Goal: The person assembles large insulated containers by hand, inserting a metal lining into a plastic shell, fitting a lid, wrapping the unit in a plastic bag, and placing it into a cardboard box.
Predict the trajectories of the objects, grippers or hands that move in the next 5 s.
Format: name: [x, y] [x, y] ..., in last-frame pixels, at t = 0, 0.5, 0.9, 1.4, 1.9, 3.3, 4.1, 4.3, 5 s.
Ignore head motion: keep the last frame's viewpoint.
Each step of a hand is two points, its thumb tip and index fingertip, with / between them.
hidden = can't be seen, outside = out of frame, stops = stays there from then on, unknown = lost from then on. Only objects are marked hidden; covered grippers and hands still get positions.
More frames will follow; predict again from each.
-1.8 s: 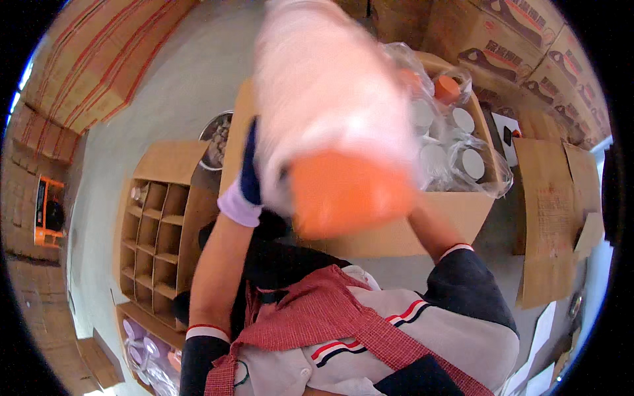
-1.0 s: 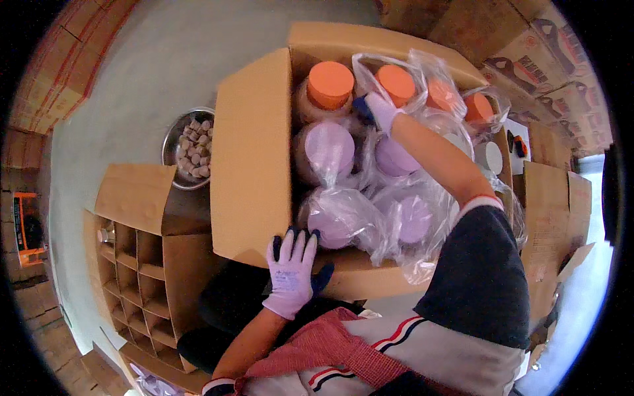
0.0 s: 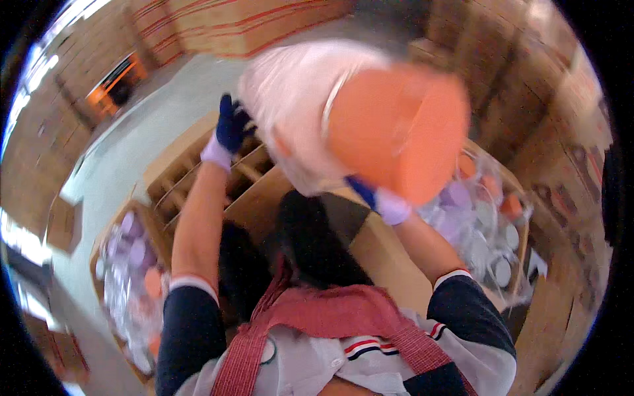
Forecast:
peach thermos shell with orange cap and handle: [332, 119] [213, 237] [249, 219] [233, 213] [248, 212] [248, 227] stops
clear plastic bag: [297, 114] [206, 181] [251, 285] [231, 287] stops
round orange screw-on thermos base: hidden [194, 177] [224, 163] [204, 171] [211, 154] hidden [201, 188] [198, 171] [165, 105]
shiny silver thermos liner: [232, 132] [232, 132] [232, 132] [232, 132] [232, 132] [201, 132] [217, 184] stops
left hand: [244, 101]/[262, 101] [132, 156]/[142, 142] [183, 240]/[198, 232] [182, 157]/[189, 147] [203, 158]/[208, 144] [168, 139]/[172, 126] [181, 185]/[184, 185] [187, 175]/[175, 171] [158, 129]/[145, 100]
right hand: [392, 162]/[369, 147] [180, 109]/[175, 118] [225, 140]/[225, 148] [221, 133]/[220, 157] [234, 126]/[221, 141] [215, 86]/[202, 93] [227, 162]/[225, 166] [211, 176]/[218, 153] [169, 120]/[166, 91]

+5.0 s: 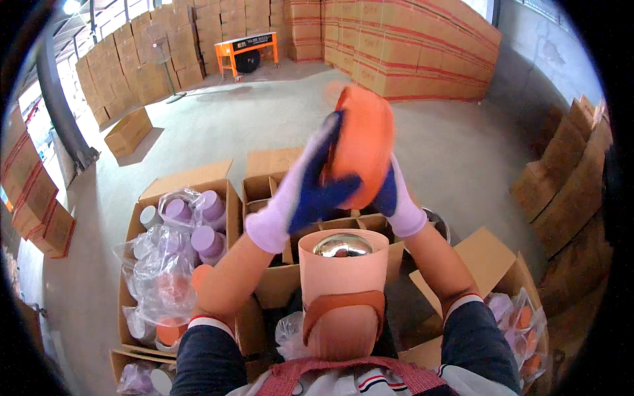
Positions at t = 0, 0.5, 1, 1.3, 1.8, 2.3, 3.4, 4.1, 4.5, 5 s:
peach thermos shell with orange cap and handle: [343, 292] [343, 292] [343, 292] [343, 292] [343, 292] [343, 292] [349, 301] [359, 300] [350, 295] [358, 304]
round orange screw-on thermos base: [362, 147] [337, 164] [327, 167] [325, 170] [374, 158] [405, 168] [356, 246] [362, 251] [344, 241] [351, 258]
left hand: [354, 180]/[343, 125] [297, 152]/[336, 133] [269, 149]/[317, 134] [259, 148]/[308, 133] [329, 178]/[335, 140] [348, 185]/[359, 153] [341, 259]/[353, 220] [358, 268]/[361, 234] [307, 203]/[323, 197] [298, 218]/[330, 238]
right hand: [351, 162]/[358, 124] [347, 172]/[354, 127] [343, 188]/[335, 141] [351, 190]/[313, 179] [386, 151]/[374, 125] [426, 161]/[415, 138] [392, 197]/[361, 204] [416, 223]/[391, 238] [384, 230]/[381, 207] [407, 251]/[390, 249]

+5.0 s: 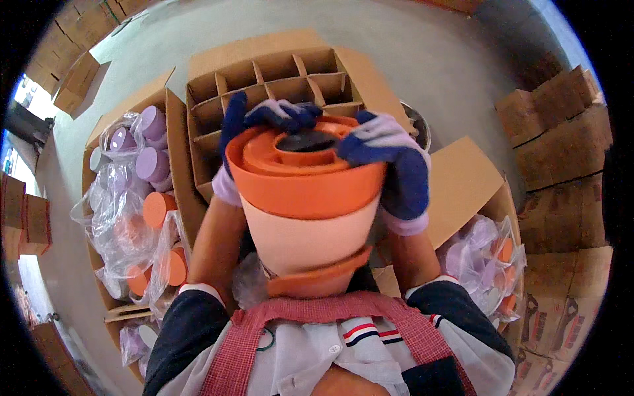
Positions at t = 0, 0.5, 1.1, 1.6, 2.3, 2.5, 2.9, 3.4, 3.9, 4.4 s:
peach thermos shell with orange cap and handle: [310, 243] [303, 221] [326, 216] [313, 234] [351, 235] [320, 222] [320, 222] [320, 222] [320, 222] [333, 225]
clear plastic bag: [250, 280] [250, 280] [250, 280] [250, 280] [265, 288] [241, 225] [222, 67] [292, 35] [328, 73] [346, 170]
round orange screw-on thermos base: [305, 163] [290, 149] [319, 142] [324, 146] [395, 152] [331, 138] [331, 138] [331, 138] [331, 138] [352, 147]
left hand: [220, 116]/[270, 137] [249, 78]/[288, 104] [282, 113]/[302, 109] [295, 155]/[314, 125] [244, 221]/[268, 217] [214, 173]/[226, 163] [183, 3]/outside [203, 36]/[224, 33] [267, 66]/[261, 83] [276, 254]/[286, 250]
right hand: [386, 160]/[358, 154] [358, 142]/[345, 120] [398, 90]/[355, 104] [386, 74]/[336, 101] [410, 143]/[389, 128] [443, 145]/[420, 133] [269, 63]/[267, 74] [343, 56]/[342, 81] [373, 60]/[372, 49] [433, 184]/[415, 142]

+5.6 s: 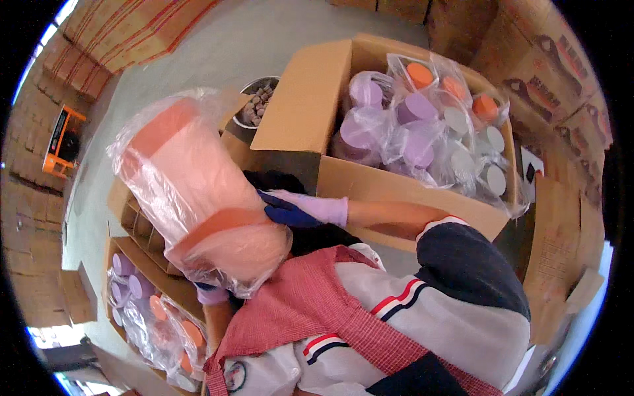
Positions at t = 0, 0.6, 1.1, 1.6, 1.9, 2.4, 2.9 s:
peach thermos shell with orange cap and handle: [206, 198] [216, 179] [394, 55] [364, 65] [364, 65] hidden hidden
clear plastic bag: [201, 193] [213, 158] [385, 65] [349, 67] hidden hidden hidden
cardboard box with grid dividers: [147, 226] [147, 226] [147, 226] [147, 226] [147, 191] [137, 196] hidden
left hand: [199, 241]/[201, 223] [215, 185]/[229, 167] [230, 179]/[232, 165] [176, 315]/[177, 312] [209, 315]/[196, 318] [219, 315]/[205, 315] [109, 198]/[117, 188]
right hand: [256, 206]/[241, 191] [275, 188]/[252, 176] [419, 73]/[410, 72] [305, 88]/[298, 82] [208, 181]/[201, 177] [204, 168]/[203, 173] unknown

